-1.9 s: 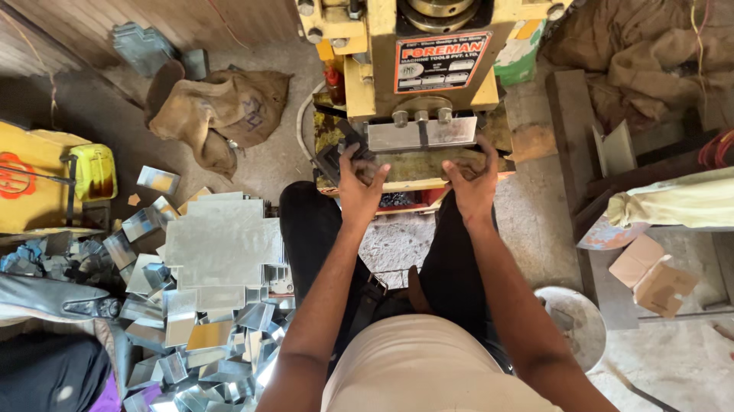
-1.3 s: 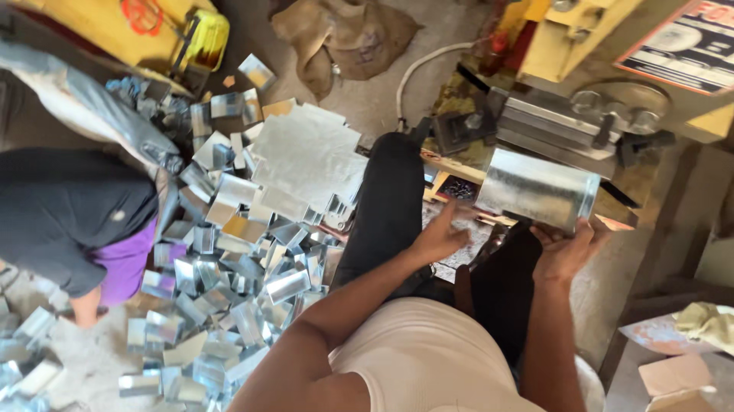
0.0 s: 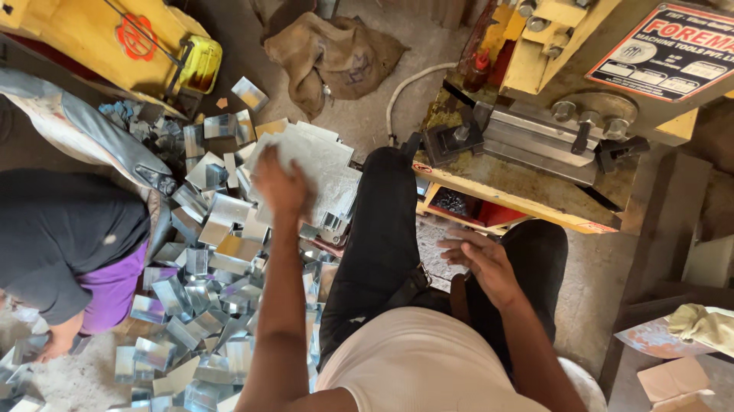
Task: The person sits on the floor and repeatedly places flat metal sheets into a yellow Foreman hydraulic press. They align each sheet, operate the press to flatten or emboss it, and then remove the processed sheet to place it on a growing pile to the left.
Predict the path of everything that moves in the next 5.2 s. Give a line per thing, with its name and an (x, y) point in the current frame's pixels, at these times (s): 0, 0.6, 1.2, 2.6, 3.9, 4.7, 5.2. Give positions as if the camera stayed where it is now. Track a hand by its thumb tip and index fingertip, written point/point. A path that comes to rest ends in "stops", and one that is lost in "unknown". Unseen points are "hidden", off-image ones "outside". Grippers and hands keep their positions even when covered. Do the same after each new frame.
notched galvanized metal sheet: (310, 175) (288, 172) (266, 193) (505, 193) (503, 189) (520, 175) (527, 183)
left hand: (294, 163)/(275, 146) (334, 165)/(324, 140) (251, 205)/(226, 203) (465, 212)/(458, 190) (450, 202)/(455, 189) (429, 174)/(453, 191) (457, 207)/(495, 215)
right hand: (466, 245)/(451, 232) (477, 241)/(461, 229) (461, 235)/(444, 226) (544, 225)/(536, 212) (546, 229)/(559, 211) (604, 230)/(566, 206) (508, 260)/(503, 237)

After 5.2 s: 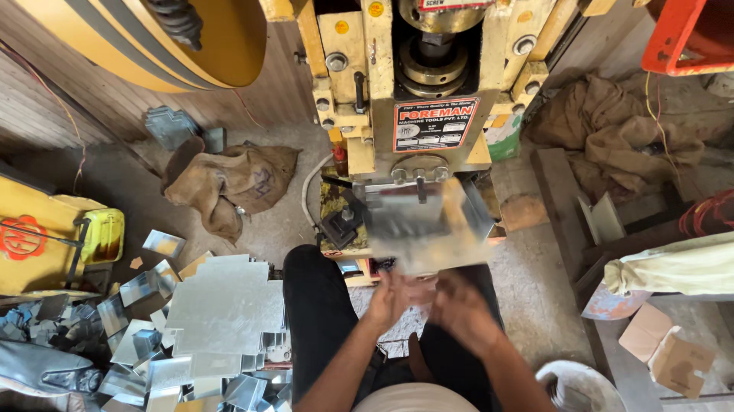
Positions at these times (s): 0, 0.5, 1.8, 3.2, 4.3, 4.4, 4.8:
notched galvanized metal sheet: (428, 227) (424, 244) (419, 221) (406, 213) (431, 259) (432, 225) (423, 224)
left hand: (383, 271)/(421, 262) (387, 263)/(390, 262) (350, 249)/(388, 254) (406, 227)/(414, 219) (361, 231)/(404, 242) (356, 232)/(398, 231) (401, 266)/(376, 234)
right hand: (441, 299)/(431, 280) (468, 267)/(474, 246) (484, 213)/(462, 215) (448, 253)/(437, 262) (477, 251)/(468, 221) (473, 242)/(480, 217) (443, 254)/(469, 232)

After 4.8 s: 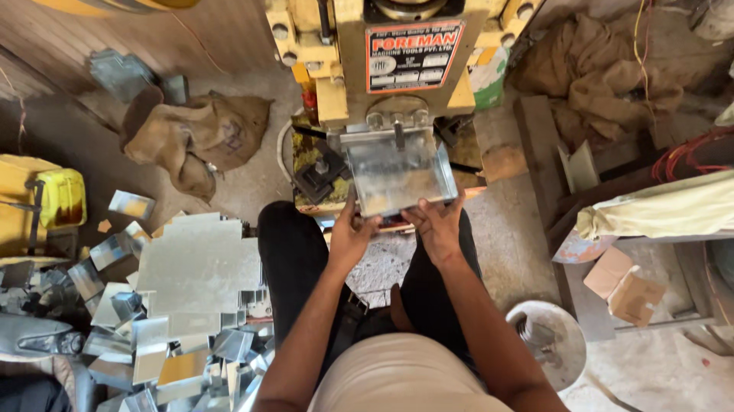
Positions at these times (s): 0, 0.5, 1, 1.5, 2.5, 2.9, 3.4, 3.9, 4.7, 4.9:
notched galvanized metal sheet: (401, 174) (396, 159) (396, 156) (403, 160) (382, 204) (221, 331) hidden hidden hidden hidden
notched galvanized metal sheet: (198, 270) (198, 270) (198, 270) (198, 270) (198, 270) (198, 270) (195, 274) (209, 256) (197, 263) (195, 268)
left hand: (379, 219)/(353, 186) (365, 195)/(350, 169) (365, 188)/(346, 162) (366, 187)/(338, 179) (380, 265)/(380, 256) (359, 257)/(358, 245) (239, 231)/(219, 217) (237, 254)/(217, 235) (245, 230)/(225, 213) (242, 248)/(223, 232)
right hand: (422, 204)/(449, 181) (426, 188)/(445, 161) (425, 184)/(445, 163) (426, 182)/(448, 163) (426, 211)/(429, 196) (286, 309)/(277, 293) (336, 280)/(327, 285) (356, 261)/(347, 263) (364, 257)/(355, 263) (359, 265)/(350, 269)

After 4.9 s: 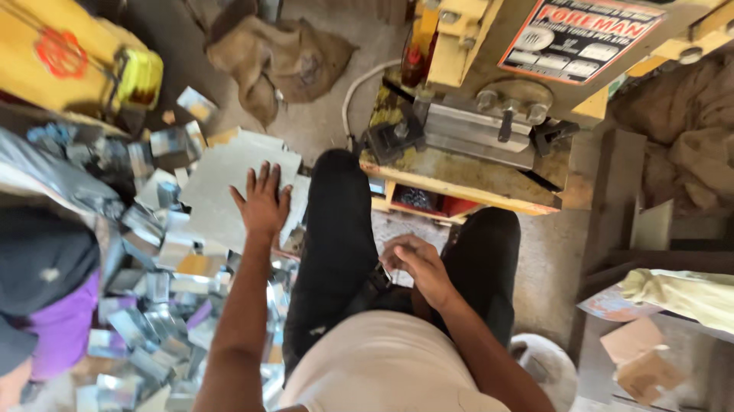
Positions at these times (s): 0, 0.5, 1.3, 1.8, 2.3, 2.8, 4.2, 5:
notched galvanized metal sheet: (241, 192) (236, 202) (418, 205) (456, 177) (461, 174) (458, 172) (457, 174) (471, 175)
left hand: (288, 188)/(275, 166) (211, 235)/(208, 242) (376, 206)/(370, 183) (405, 192)/(406, 184) (394, 168)/(411, 182) (399, 169)/(426, 199) (399, 200)/(407, 193) (378, 191)/(404, 202)
right hand: (400, 248)/(389, 249) (401, 250)/(390, 252) (451, 255)/(457, 228) (495, 217)/(510, 196) (525, 202)/(512, 187) (522, 179)/(506, 170) (506, 221)/(485, 212) (547, 202)/(506, 191)

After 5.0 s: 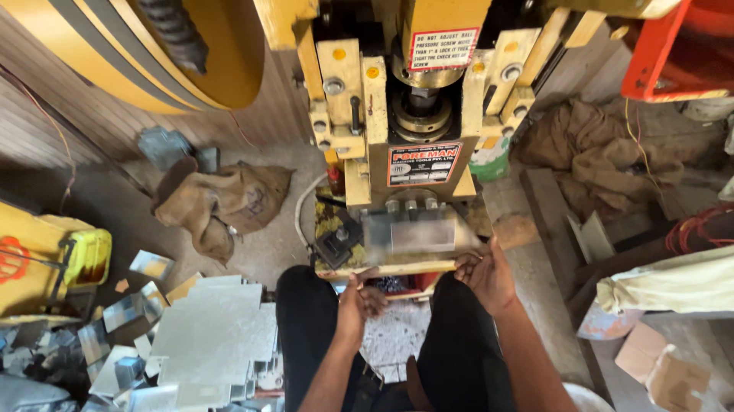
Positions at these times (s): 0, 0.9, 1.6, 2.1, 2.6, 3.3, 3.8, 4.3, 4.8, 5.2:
notched galvanized metal sheet: (422, 236) (423, 241) (405, 232) (407, 212) (405, 233) (405, 219) (403, 216) (402, 215) (407, 246) (210, 411)
left hand: (349, 276)/(376, 278) (394, 276)/(405, 275) (388, 289)/(397, 289) (402, 256)/(403, 260) (404, 253)/(410, 271) (375, 256)/(362, 234) (368, 249)/(360, 230) (370, 241)/(344, 218) (371, 292)/(363, 268) (342, 293)/(337, 279)
right hand: (492, 238)/(457, 240) (435, 284)/(427, 275) (419, 265)/(413, 269) (432, 256)/(422, 263) (472, 256)/(442, 261) (427, 248)/(449, 217) (433, 245)/(448, 222) (421, 233)/(442, 212) (450, 246)/(455, 239) (329, 351)/(315, 349)

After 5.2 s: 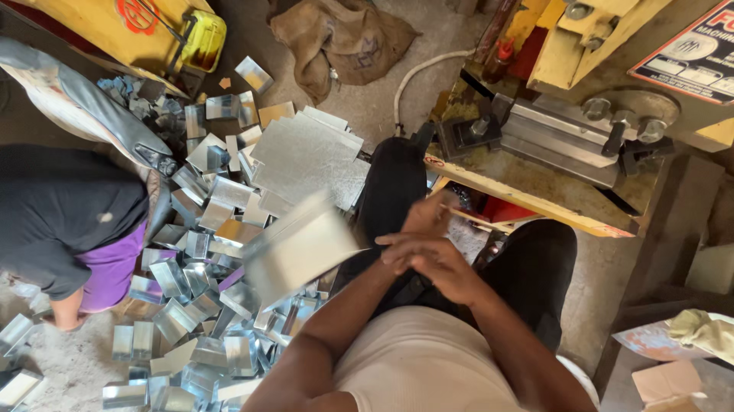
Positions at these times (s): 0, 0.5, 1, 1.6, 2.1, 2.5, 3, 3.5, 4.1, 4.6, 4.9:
notched galvanized metal sheet: (307, 164) (307, 164) (322, 149) (529, 195) (529, 184) (549, 174) (546, 183) (537, 191) (531, 180) (533, 175) (567, 191)
left hand: (442, 208)/(444, 192) (261, 166)/(227, 166) (294, 163)/(284, 160) (484, 204)/(482, 203) (485, 177)/(486, 189) (463, 171)/(479, 188) (493, 213)/(533, 229) (489, 196)/(491, 194) (471, 181)/(481, 199) (470, 167)/(497, 201) (504, 200)/(515, 209)
right hand: (421, 256)/(405, 246) (483, 238)/(469, 232) (507, 238)/(496, 227) (586, 245)/(600, 226) (597, 223)/(591, 209) (643, 220)/(609, 207) (530, 287)/(519, 263) (578, 248)/(602, 224) (607, 229)/(591, 212) (610, 198)/(585, 188) (597, 234)/(612, 213)

